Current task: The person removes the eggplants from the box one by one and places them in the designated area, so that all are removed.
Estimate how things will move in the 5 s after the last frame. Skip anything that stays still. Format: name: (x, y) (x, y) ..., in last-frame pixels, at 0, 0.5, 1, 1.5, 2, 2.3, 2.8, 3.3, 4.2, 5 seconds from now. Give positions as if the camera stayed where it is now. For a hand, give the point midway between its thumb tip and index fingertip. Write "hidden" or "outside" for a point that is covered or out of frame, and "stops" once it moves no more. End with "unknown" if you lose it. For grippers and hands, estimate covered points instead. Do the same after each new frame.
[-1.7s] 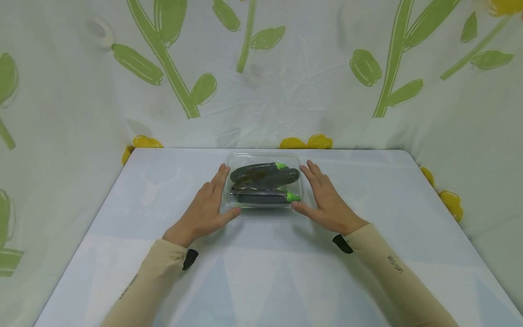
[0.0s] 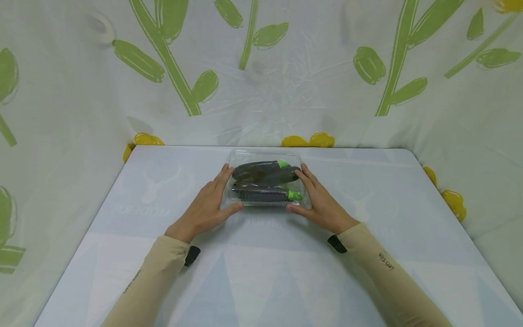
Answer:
clear plastic hinged box lid: (266, 177) (266, 176) (266, 173) (266, 171) (266, 171) (265, 170) (266, 163) (267, 132) (266, 123) (264, 124)
left hand: (235, 186) (234, 184) (235, 182) (235, 181) (235, 181) (234, 183) (231, 169) (225, 143) (229, 131) (213, 143)

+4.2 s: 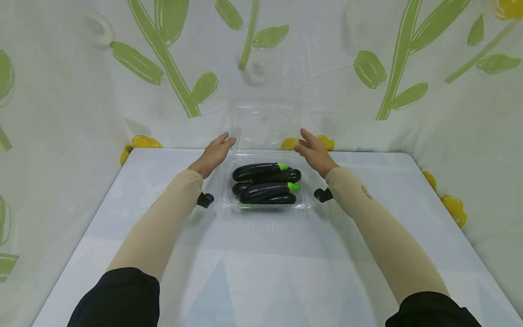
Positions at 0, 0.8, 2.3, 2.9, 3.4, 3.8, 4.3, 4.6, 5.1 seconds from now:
dark purple eggplant: (268, 192) (268, 192) (268, 192) (265, 194) (265, 193) (277, 180) (329, 164) (345, 164) (345, 175)
left hand: (229, 134) (212, 146) (233, 191) unknown
right hand: (297, 136) (322, 150) (266, 187) (254, 194) (257, 193) (272, 177) (323, 162) (339, 163) (340, 172)

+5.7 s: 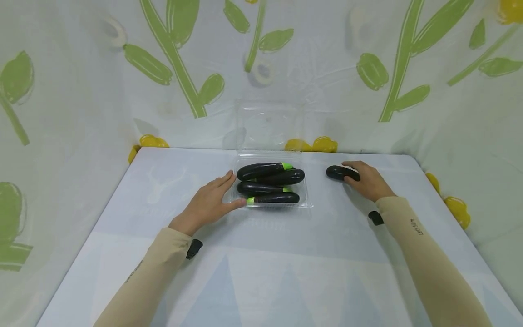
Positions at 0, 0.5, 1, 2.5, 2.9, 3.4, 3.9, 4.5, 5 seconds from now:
dark purple eggplant: (279, 177) (279, 177) (279, 177) (275, 179) (282, 178) (299, 176) (326, 174) (349, 188) (350, 187)
right hand: (344, 171) (338, 161) (307, 153) (281, 181) (291, 178) (308, 176) (336, 179) (357, 191) (358, 191)

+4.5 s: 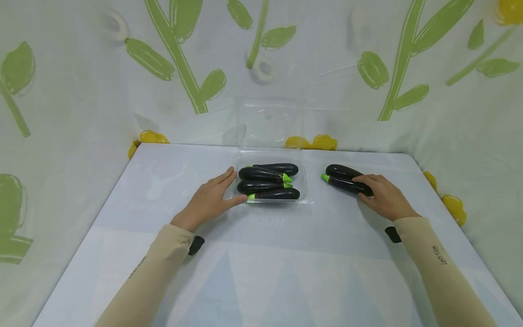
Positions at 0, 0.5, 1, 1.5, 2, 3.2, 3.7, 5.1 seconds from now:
dark purple eggplant: (265, 174) (265, 174) (265, 174) (265, 174) (265, 174) (265, 172) (272, 165) (351, 186)
right hand: (357, 189) (357, 189) (350, 177) (316, 165) (274, 166) (257, 173) (272, 166) (352, 189)

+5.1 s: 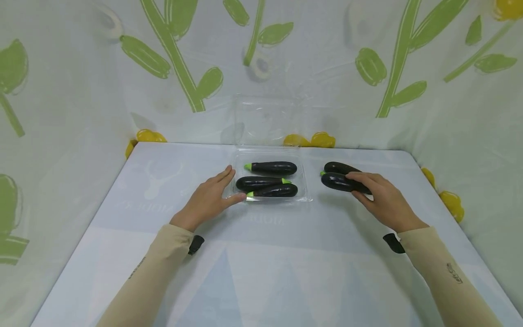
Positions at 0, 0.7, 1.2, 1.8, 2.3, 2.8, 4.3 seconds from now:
dark purple eggplant: (349, 183) (351, 200) stops
right hand: (350, 187) (349, 201) (348, 201) (347, 182) (318, 172) (290, 165) (272, 171)

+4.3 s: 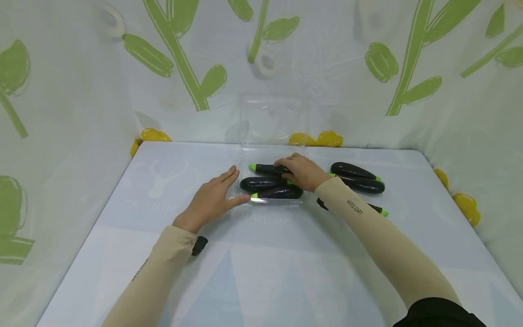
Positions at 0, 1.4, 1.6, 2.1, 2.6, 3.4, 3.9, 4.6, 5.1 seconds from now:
dark purple eggplant: (276, 170) (285, 158) (293, 160) (327, 173) (352, 198) (360, 219) stops
right hand: (277, 172) (289, 161) (298, 164) (333, 179) (356, 202) (367, 226) (367, 226) (366, 207) (319, 195)

